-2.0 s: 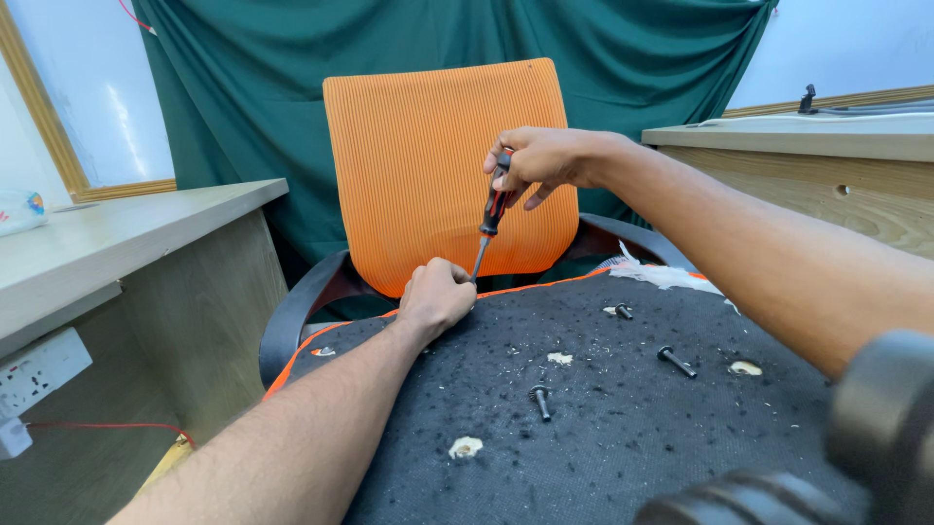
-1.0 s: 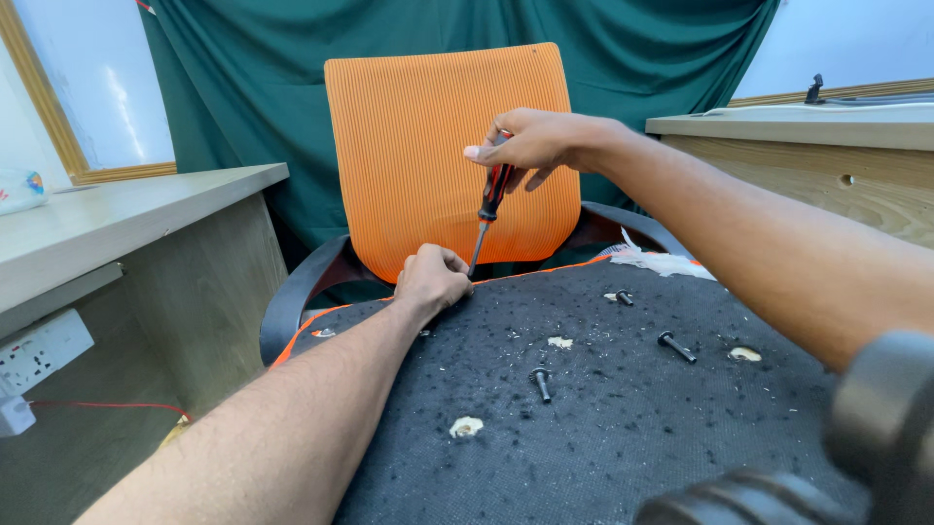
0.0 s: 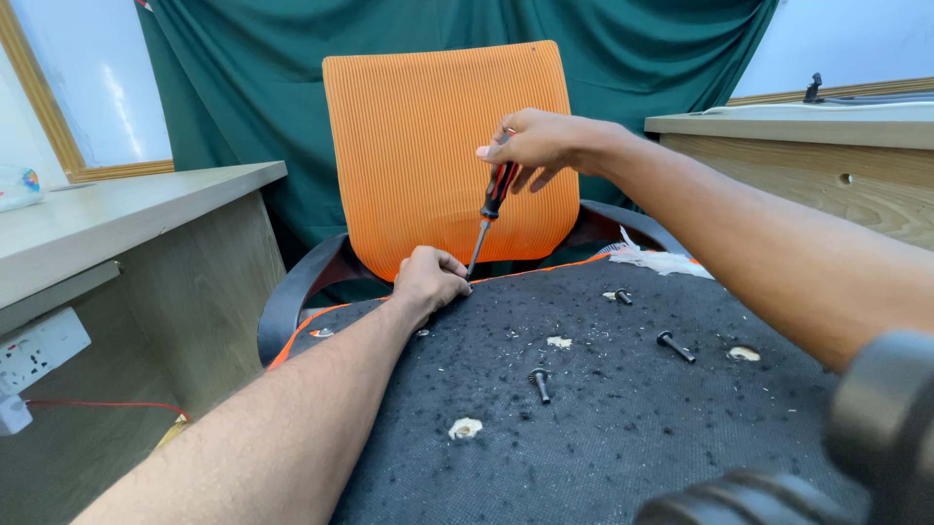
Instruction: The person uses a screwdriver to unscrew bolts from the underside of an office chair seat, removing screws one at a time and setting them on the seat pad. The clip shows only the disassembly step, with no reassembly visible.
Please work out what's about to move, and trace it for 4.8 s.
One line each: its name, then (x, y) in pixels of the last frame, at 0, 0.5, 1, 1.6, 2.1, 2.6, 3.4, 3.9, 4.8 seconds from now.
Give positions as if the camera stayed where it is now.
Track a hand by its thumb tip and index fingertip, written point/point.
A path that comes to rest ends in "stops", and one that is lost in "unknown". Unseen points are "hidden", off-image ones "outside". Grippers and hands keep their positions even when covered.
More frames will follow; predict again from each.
right hand: (483, 157)/(497, 167) (482, 160)/(495, 167) (483, 162)/(502, 166) (484, 156)/(505, 159) (470, 160)/(473, 156) (476, 168)/(482, 163) (479, 167)/(507, 169) (477, 161)/(503, 163) (478, 162)/(513, 168)

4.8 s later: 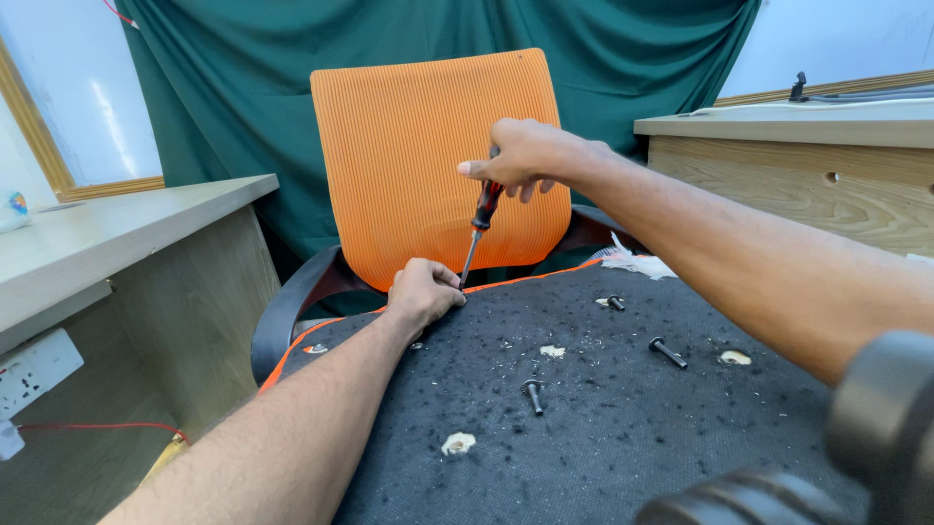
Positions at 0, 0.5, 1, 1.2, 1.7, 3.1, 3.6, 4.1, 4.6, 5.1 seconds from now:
right hand: (468, 171)/(503, 177) (455, 173)/(484, 168) (466, 173)/(477, 162) (463, 160)/(498, 166) (465, 168)/(493, 167) (467, 169)/(487, 166) (466, 173)/(477, 162) (462, 165)/(493, 160) (455, 161)/(492, 164) (455, 152)/(485, 162)

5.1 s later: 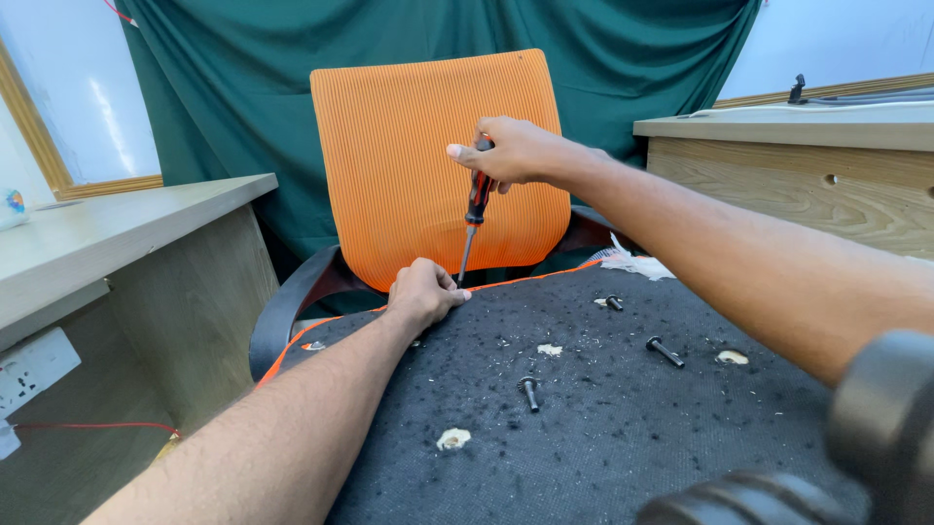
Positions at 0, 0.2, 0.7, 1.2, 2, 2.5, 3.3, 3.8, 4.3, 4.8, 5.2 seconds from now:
left hand: (468, 298)/(451, 300) (469, 281)/(456, 277) (472, 266)/(456, 266) (475, 266)/(460, 267) (472, 263)/(463, 261) (475, 268)/(461, 263) (466, 294)/(444, 286) (465, 299)/(449, 299) stops
right hand: (455, 153)/(484, 163) (449, 156)/(472, 161) (448, 158)/(486, 158) (453, 164)/(469, 157) (452, 158)/(469, 156) (460, 157)/(481, 156) (468, 177)/(471, 158) (457, 162)/(481, 170) (451, 166)/(483, 175) (453, 164)/(483, 167) (465, 164)/(488, 161)

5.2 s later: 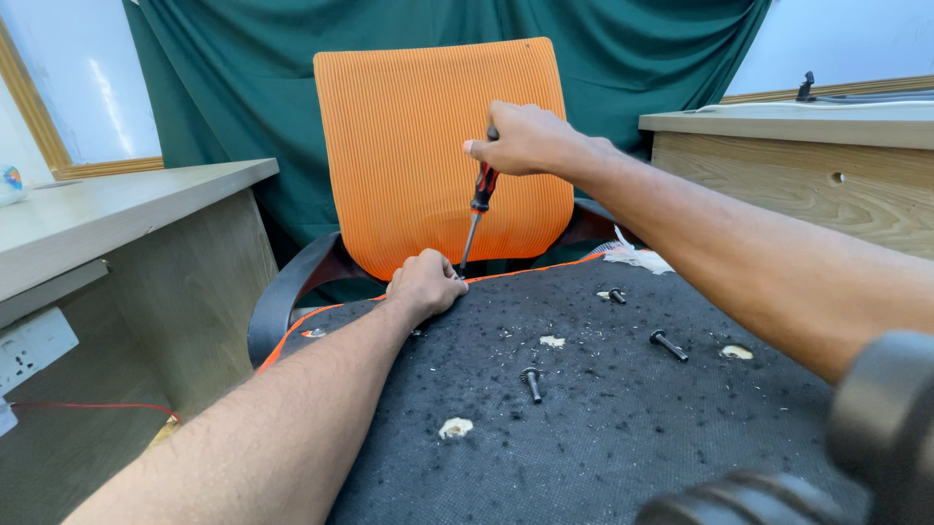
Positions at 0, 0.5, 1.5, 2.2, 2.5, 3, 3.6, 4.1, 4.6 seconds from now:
right hand: (472, 150)/(495, 147) (494, 162)/(521, 168) (464, 155)/(465, 157) (460, 150)/(493, 151) (462, 137)/(488, 153) (468, 143)/(492, 159) (465, 153)/(487, 148) (468, 148)/(488, 154) (470, 149)/(467, 140)

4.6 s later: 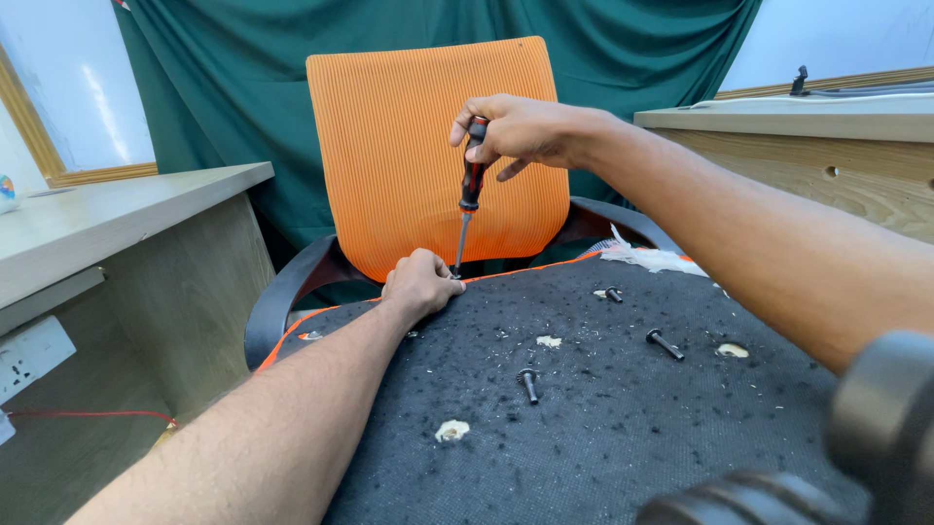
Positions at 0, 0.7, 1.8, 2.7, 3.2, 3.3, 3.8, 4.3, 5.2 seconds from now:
right hand: (461, 153)/(458, 143) (467, 155)/(480, 151) (463, 151)/(470, 148) (465, 148)/(490, 149) (460, 148)/(484, 148) (463, 154)/(481, 148) (456, 150)/(463, 146) (458, 148)/(481, 148) (468, 152)/(482, 156)

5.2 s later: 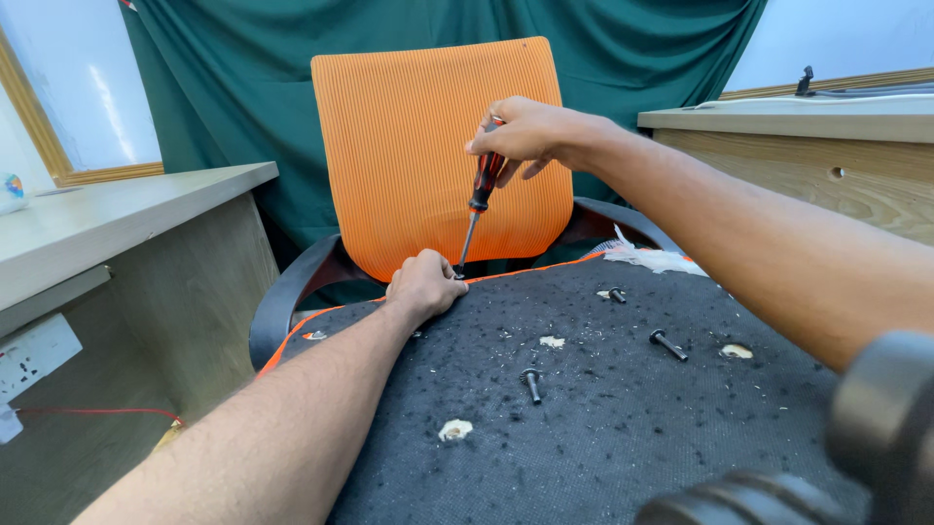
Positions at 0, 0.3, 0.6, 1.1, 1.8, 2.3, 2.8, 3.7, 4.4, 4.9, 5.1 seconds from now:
right hand: (473, 151)/(487, 156) (481, 152)/(492, 162) (477, 151)/(509, 171) (462, 147)/(488, 145) (472, 147)/(457, 127) (477, 142)/(472, 112) (470, 115)/(463, 108) (473, 110)/(467, 112) (462, 135)/(478, 134) (469, 144)/(478, 145) (465, 156)/(465, 139)

